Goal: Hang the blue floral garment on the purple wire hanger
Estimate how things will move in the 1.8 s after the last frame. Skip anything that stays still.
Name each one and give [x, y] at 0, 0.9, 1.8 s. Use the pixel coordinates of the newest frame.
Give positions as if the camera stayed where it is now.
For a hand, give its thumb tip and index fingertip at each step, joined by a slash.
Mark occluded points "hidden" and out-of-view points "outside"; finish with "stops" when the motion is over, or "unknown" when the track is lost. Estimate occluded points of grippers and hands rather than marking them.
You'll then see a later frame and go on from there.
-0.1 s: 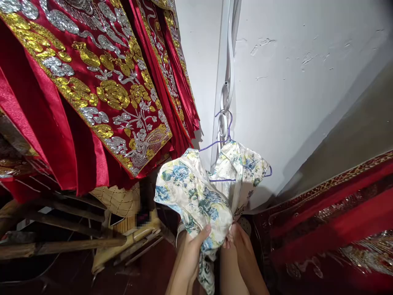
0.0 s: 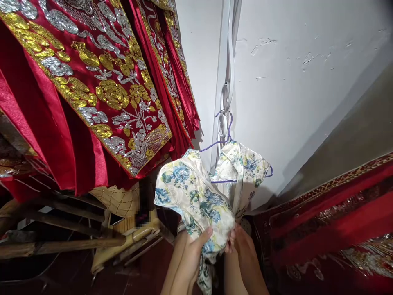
blue floral garment: [210, 197] [220, 179] [218, 180]
left hand: [211, 226]/[205, 212] [229, 224]/[232, 231] [215, 177]/[216, 163]
right hand: [233, 226]/[227, 242] [230, 228]/[223, 240] [228, 172]/[223, 181]

